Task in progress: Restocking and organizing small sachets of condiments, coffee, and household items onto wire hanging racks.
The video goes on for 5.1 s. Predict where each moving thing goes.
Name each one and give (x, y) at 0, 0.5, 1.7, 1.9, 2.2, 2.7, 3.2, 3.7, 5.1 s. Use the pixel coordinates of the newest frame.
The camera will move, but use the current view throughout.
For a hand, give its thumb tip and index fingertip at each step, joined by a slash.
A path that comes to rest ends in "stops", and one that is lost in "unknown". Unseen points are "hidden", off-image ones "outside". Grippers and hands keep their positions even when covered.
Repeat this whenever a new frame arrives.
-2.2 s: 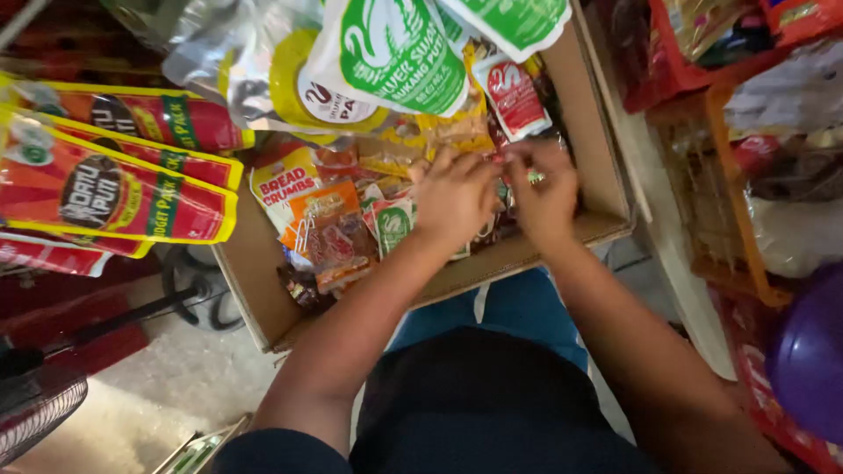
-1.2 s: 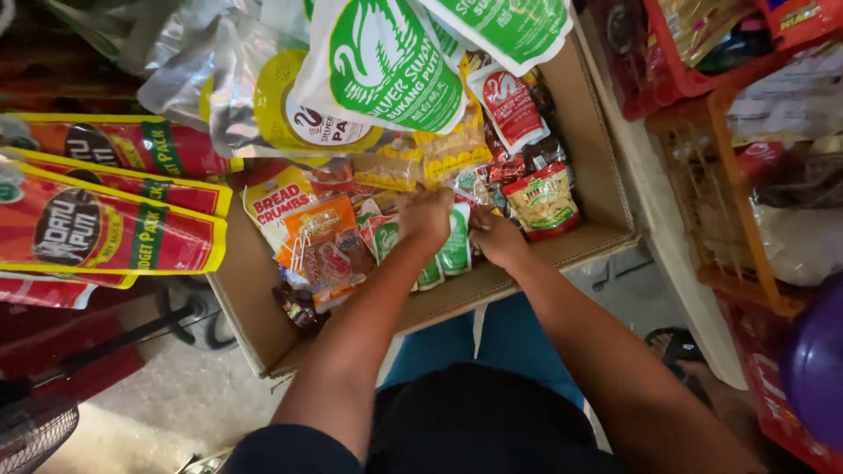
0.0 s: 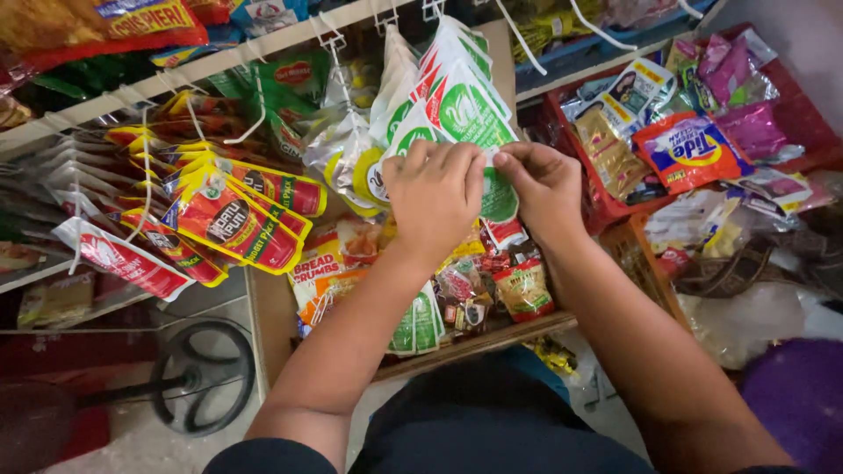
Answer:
green and white Silver Swan vinegar pouch: (493, 188) (478, 162) (476, 142) (472, 137) (472, 137) (472, 154) stops
green and white Silver Swan vinegar pouch: (421, 316) (421, 316) (421, 316) (421, 316) (421, 316) (418, 316) (416, 316) (416, 322) (478, 161)
left hand: (481, 158)/(475, 160) (463, 119)/(461, 120) (443, 90)/(443, 89) (438, 81)/(435, 81) (445, 85)/(437, 84) (459, 250)/(462, 242) (395, 303)/(396, 280) (409, 306)/(409, 302) (468, 116)/(466, 117)
right hand: (500, 158)/(497, 157) (482, 130)/(480, 128) (473, 87)/(472, 89) (471, 83)/(470, 83) (478, 100)/(483, 96) (478, 215)/(477, 212) (434, 307)/(432, 303) (422, 312)/(422, 300) (486, 128)/(482, 130)

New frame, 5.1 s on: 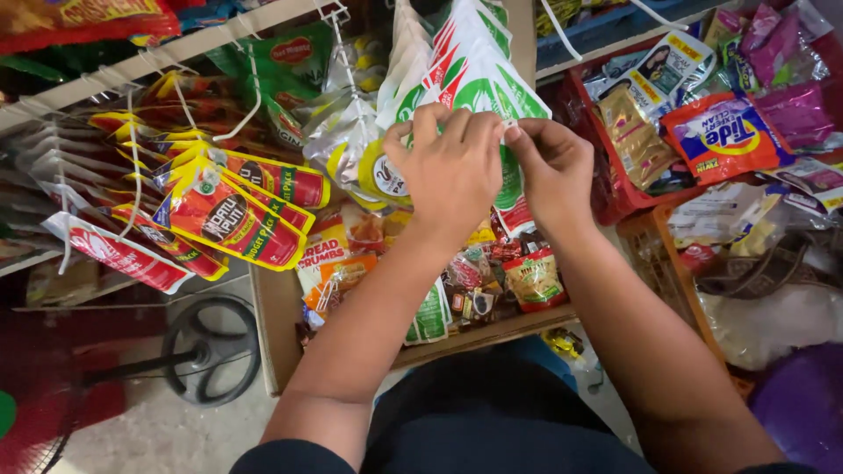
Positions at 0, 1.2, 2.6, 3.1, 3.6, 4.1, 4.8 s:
green and white Silver Swan vinegar pouch: (504, 174) (503, 150) (453, 170) stops
green and white Silver Swan vinegar pouch: (432, 311) (432, 311) hidden (421, 319) (426, 311) (422, 305) (463, 252)
left hand: (495, 124)/(493, 125) (473, 88)/(470, 85) (464, 263)/(465, 257) (420, 286)/(420, 280) (417, 296)/(414, 290) (423, 294)/(421, 291) (455, 229)/(453, 226)
right hand: (512, 132)/(506, 134) (503, 90)/(502, 89) (489, 234)/(488, 225) (434, 286)/(433, 280) (433, 304)/(433, 286) (440, 293)/(443, 282) (476, 230)/(474, 225)

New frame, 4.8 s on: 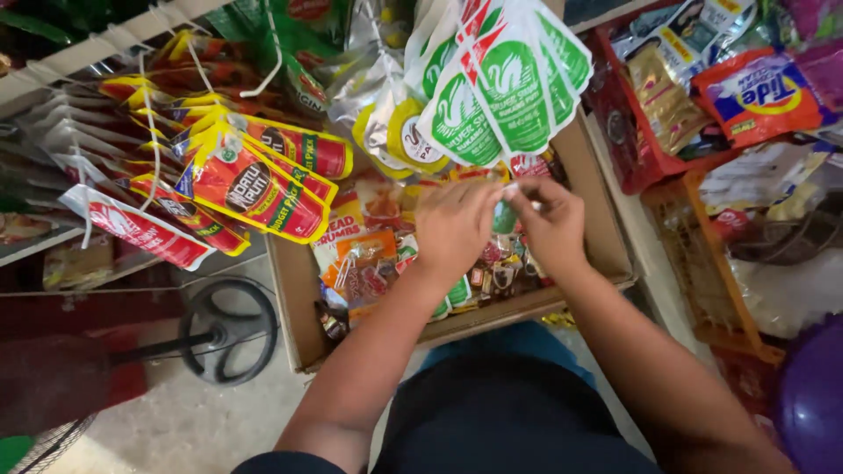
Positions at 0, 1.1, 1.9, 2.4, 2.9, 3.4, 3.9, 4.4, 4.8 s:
green and white Silver Swan vinegar pouch: (502, 215) (537, 131) (528, 114) (519, 112) (488, 138) stops
green and white Silver Swan vinegar pouch: (457, 290) (457, 290) (457, 290) (457, 290) (437, 290) (425, 291) (425, 296) (440, 295) (446, 247)
left hand: (497, 190)/(494, 187) (521, 66)/(518, 71) (496, 49)/(492, 52) (490, 64)/(498, 41) (452, 234)/(456, 224) (415, 280)/(414, 272) (409, 277)/(404, 271) (426, 291)/(424, 289) (434, 231)/(432, 226)
right hand: (509, 195)/(507, 191) (530, 75)/(527, 73) (518, 39)/(515, 37) (522, 60)/(524, 58) (502, 202)/(504, 196) (446, 260)/(445, 257) (442, 292)/(442, 282) (444, 281)/(441, 276) (463, 217)/(462, 213)

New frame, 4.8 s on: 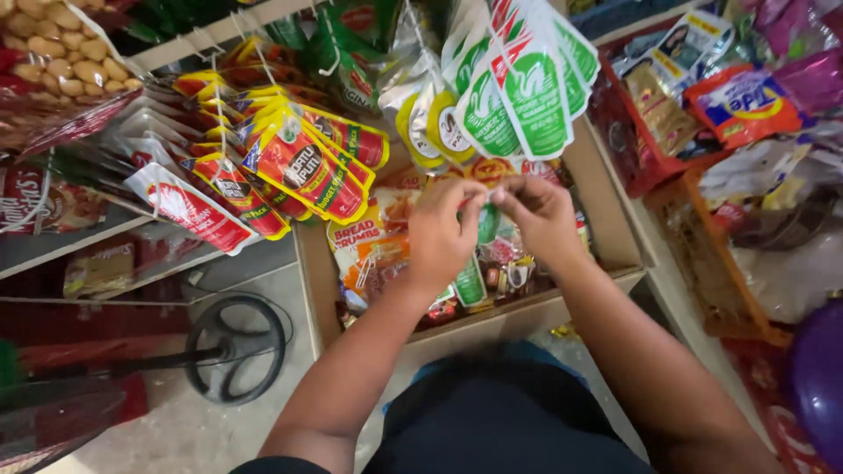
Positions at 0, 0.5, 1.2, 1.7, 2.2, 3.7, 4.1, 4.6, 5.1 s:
green and white Silver Swan vinegar pouch: (486, 220) (527, 128) (520, 119) (518, 115) (520, 98) (504, 88) (493, 124) stops
left hand: (481, 196)/(478, 192) (513, 90)/(506, 80) (498, 73)/(492, 71) (497, 69)/(492, 73) (499, 82)/(493, 55) (487, 145)/(495, 109) (475, 222)/(488, 201) (456, 271)/(459, 256) (455, 275)/(453, 265)
right hand: (497, 197)/(495, 195) (526, 97)/(523, 95) (508, 81)/(504, 83) (507, 77)/(504, 81) (505, 59)/(506, 62) (511, 128)/(505, 89) (503, 205)/(495, 192) (473, 265)/(471, 256) (470, 282)/(473, 261)

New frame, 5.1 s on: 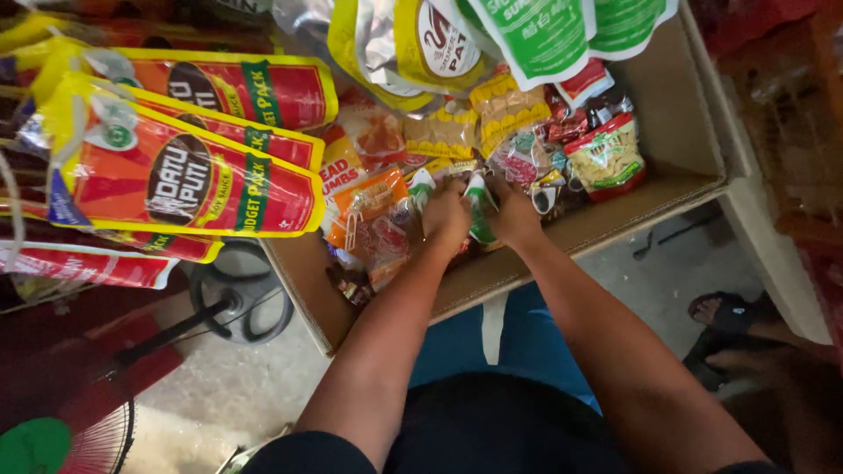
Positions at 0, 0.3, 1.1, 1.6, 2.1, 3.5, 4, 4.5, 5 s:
green and white Silver Swan vinegar pouch: (479, 211) (484, 215) (653, 88) (609, 8) (564, 12) outside outside (452, 54) (452, 54)
green and white Silver Swan vinegar pouch: (421, 191) (421, 191) (421, 191) (421, 191) (421, 191) (421, 191) (421, 191) (421, 191) (437, 226)
left hand: (466, 197)/(462, 185) (475, 217)/(474, 209) outside outside outside outside (479, 15)/outside (429, 165)/(422, 155) (419, 194)/(413, 173)
right hand: (486, 205)/(488, 177) (494, 209)/(498, 198) outside outside outside (494, 10)/outside (511, 42)/outside (512, 171)/(511, 138) (446, 225)/(441, 218)

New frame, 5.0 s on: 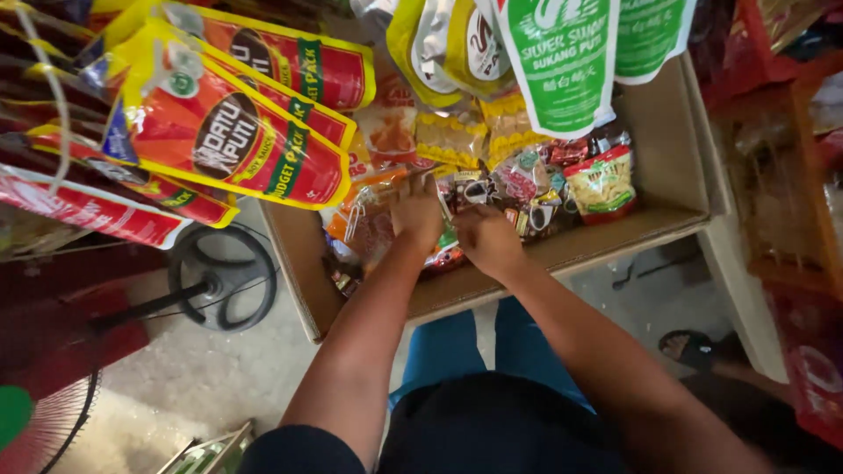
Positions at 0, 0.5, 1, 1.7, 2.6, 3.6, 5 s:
green and white Silver Swan vinegar pouch: (445, 230) (445, 227) (464, 245) (589, 156) (624, 20) (610, 8) (583, 39)
left hand: (433, 198)/(430, 177) (424, 204)/(426, 194) (452, 243)/(453, 236) (586, 104)/(580, 100) outside outside (527, 127)/(521, 88)
right hand: (460, 227)/(456, 220) (455, 234)/(455, 215) (466, 246)/(463, 238) (571, 116)/(560, 110) outside outside (575, 170)/(567, 149)

